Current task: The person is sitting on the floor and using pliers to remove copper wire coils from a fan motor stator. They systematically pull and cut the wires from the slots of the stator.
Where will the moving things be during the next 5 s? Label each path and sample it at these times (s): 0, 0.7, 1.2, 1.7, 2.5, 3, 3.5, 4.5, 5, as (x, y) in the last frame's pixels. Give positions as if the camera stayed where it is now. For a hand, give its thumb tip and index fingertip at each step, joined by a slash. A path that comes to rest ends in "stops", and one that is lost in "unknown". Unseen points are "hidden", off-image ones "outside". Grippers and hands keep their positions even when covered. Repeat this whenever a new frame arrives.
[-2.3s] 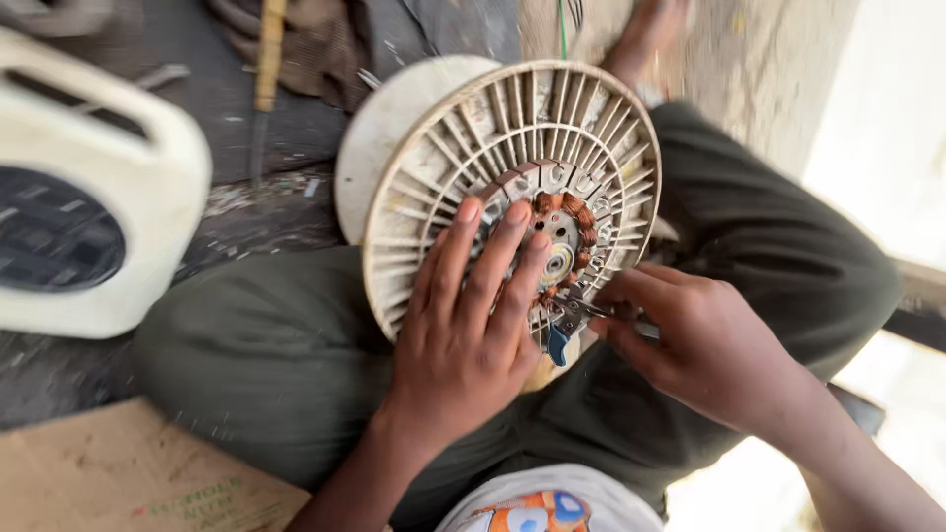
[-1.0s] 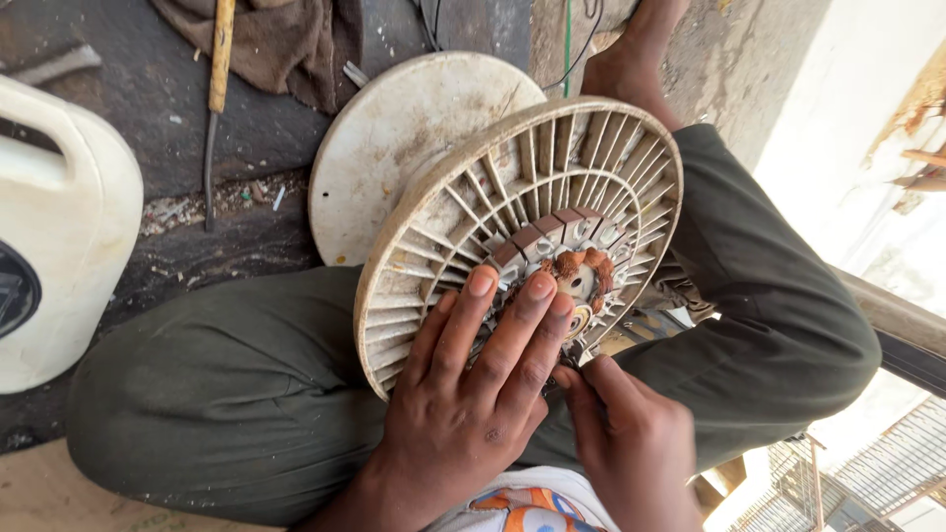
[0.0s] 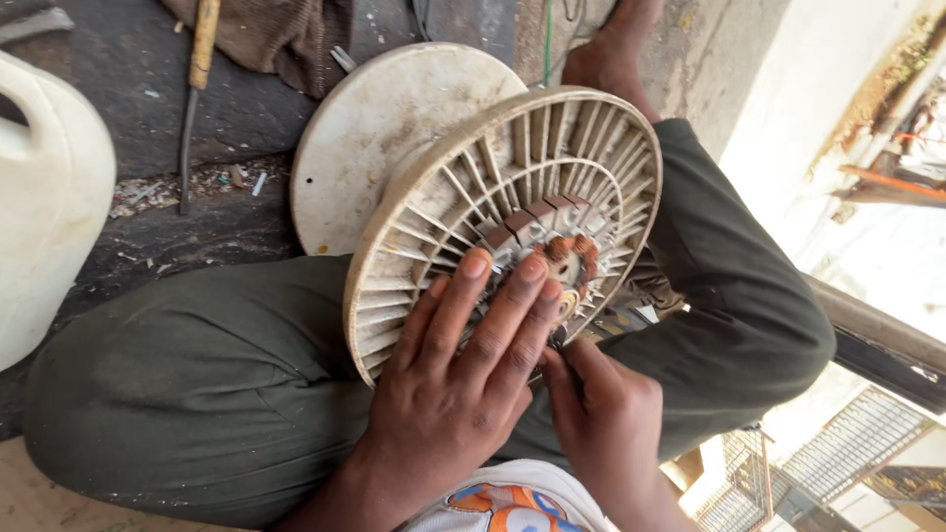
blue-handled metal pliers: (557, 341) (588, 352) (574, 349) (574, 380) (582, 377) (571, 383) (548, 326) (523, 383) (545, 411)
fan motor stator with copper coils: (542, 276) (550, 279) (555, 280) (556, 291) (552, 289) (558, 293) (577, 319) (597, 321) (591, 318)
left hand: (532, 353)/(554, 291) (540, 355)/(561, 293) (544, 356)/(562, 292) (550, 376)/(566, 306) (554, 374)/(568, 310) (546, 379)/(568, 314) (537, 374)/(598, 325) (594, 331)/(612, 298) (585, 337)/(602, 295)
right hand: (544, 356)/(570, 380) (617, 392)/(607, 366) (565, 367)/(574, 381) (552, 391)/(552, 361) (570, 389)/(547, 351) (537, 390)/(537, 403) (518, 339)/(528, 363) (517, 405)/(504, 379) (542, 428)/(535, 404)

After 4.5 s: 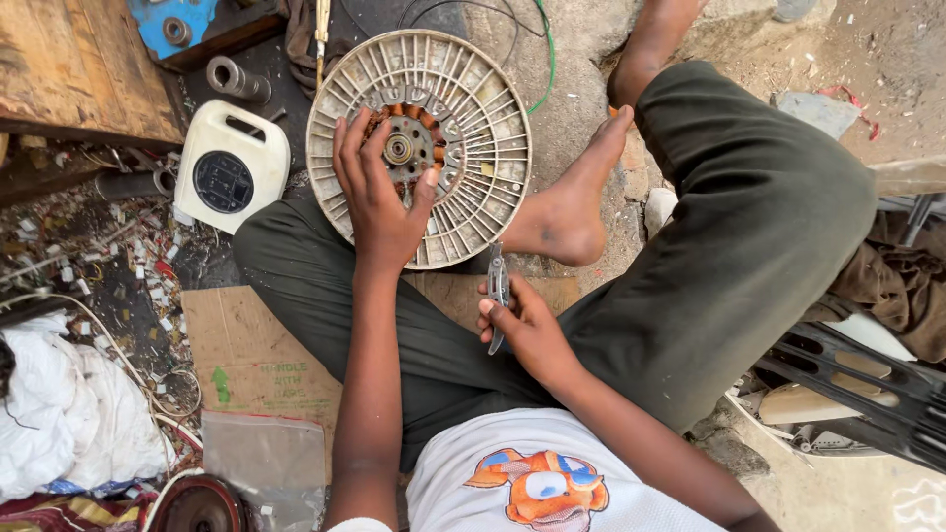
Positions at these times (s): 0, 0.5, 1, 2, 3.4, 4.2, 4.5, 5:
blue-handled metal pliers: (498, 293) (488, 293) (467, 203) (472, 201) (451, 168) (471, 183) (451, 185) (450, 200)
fan motor stator with copper coils: (405, 149) (400, 148) (395, 132) (402, 128) (391, 120) (398, 126) (383, 133) (384, 125)
left hand: (424, 167)/(389, 125) (405, 163)/(383, 125) (397, 156)/(385, 113) (411, 159)/(388, 102) (397, 149)/(375, 101) (399, 146)/(382, 104) (389, 153)/(370, 108) (385, 143)/(369, 107)
right hand: (485, 305)/(483, 290) (487, 308)/(478, 285) (486, 214)/(489, 201) (479, 197)/(488, 190) (479, 183)/(485, 171) (457, 162)/(475, 155) (464, 192)/(477, 185) (465, 197)/(479, 206)

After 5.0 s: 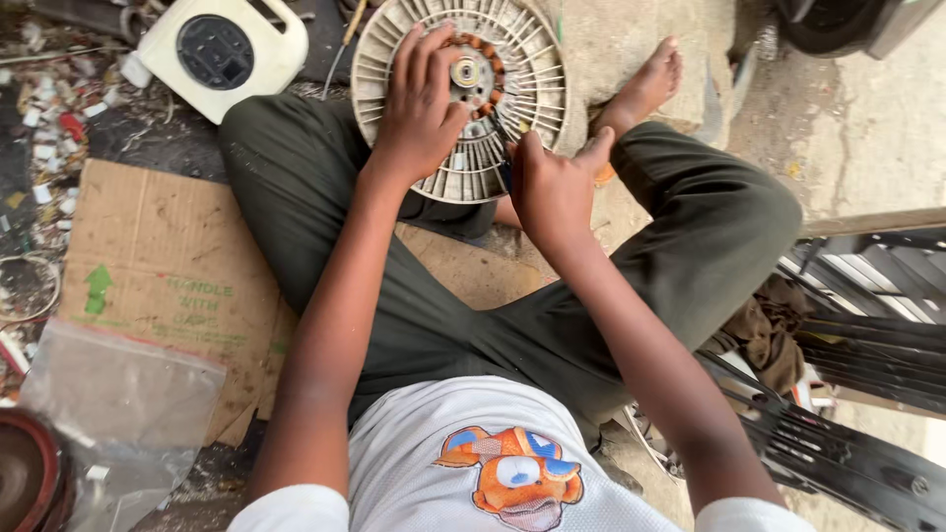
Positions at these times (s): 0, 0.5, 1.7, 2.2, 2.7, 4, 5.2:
blue-handled metal pliers: (506, 151) hidden (527, 137) (519, 146) (526, 148) (535, 114) (518, 127)
fan motor stator with copper coils: (466, 75) (483, 25) (480, 60) (485, 56) (491, 54) (496, 62) (490, 74)
left hand: (459, 92)/(461, 54) (488, 42)/outside (482, 7)/outside (488, 5)/outside (498, 8)/outside (499, 20)/outside (492, 31)/(484, 5)
right hand: (520, 153)/(529, 164) (530, 116)/(540, 121) (528, 134)/(526, 138) (522, 134)/(511, 151) (520, 143)/(509, 160) (552, 134)/(563, 146) (510, 156)/(537, 157)

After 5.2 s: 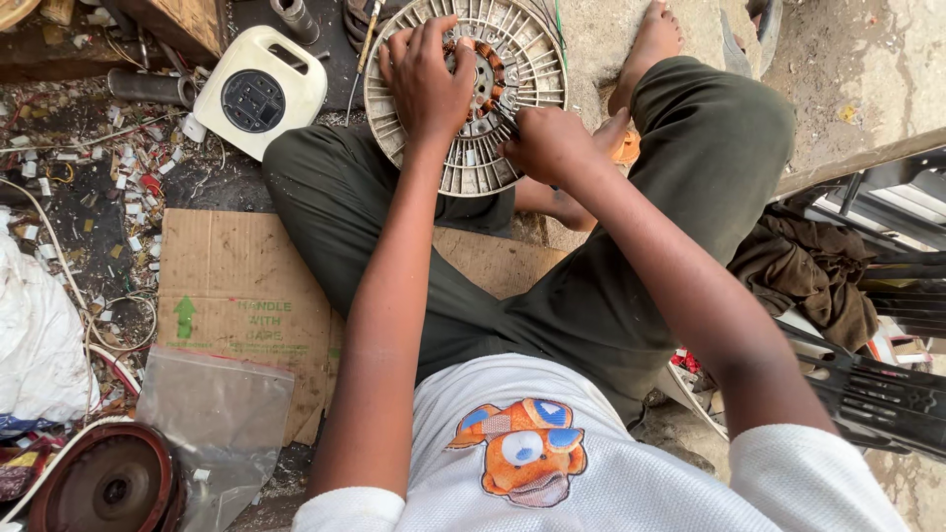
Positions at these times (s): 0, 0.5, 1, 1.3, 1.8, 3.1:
blue-handled metal pliers: (506, 123) (502, 126) (511, 167) (513, 168) (515, 161) (539, 164)
fan motor stator with copper coils: (469, 80) (465, 85) (462, 94) (467, 97) stops
left hand: (462, 42)/(450, 21) (467, 45)/(453, 30) (468, 58)/(454, 40) (474, 62)/(460, 52) (480, 64)/(460, 43) (490, 121)/(475, 87)
right hand: (503, 151)/(529, 146) (499, 161)/(524, 148) (499, 151)/(524, 165) (508, 166)/(516, 178) (505, 169)/(516, 199) (518, 171)/(531, 178)

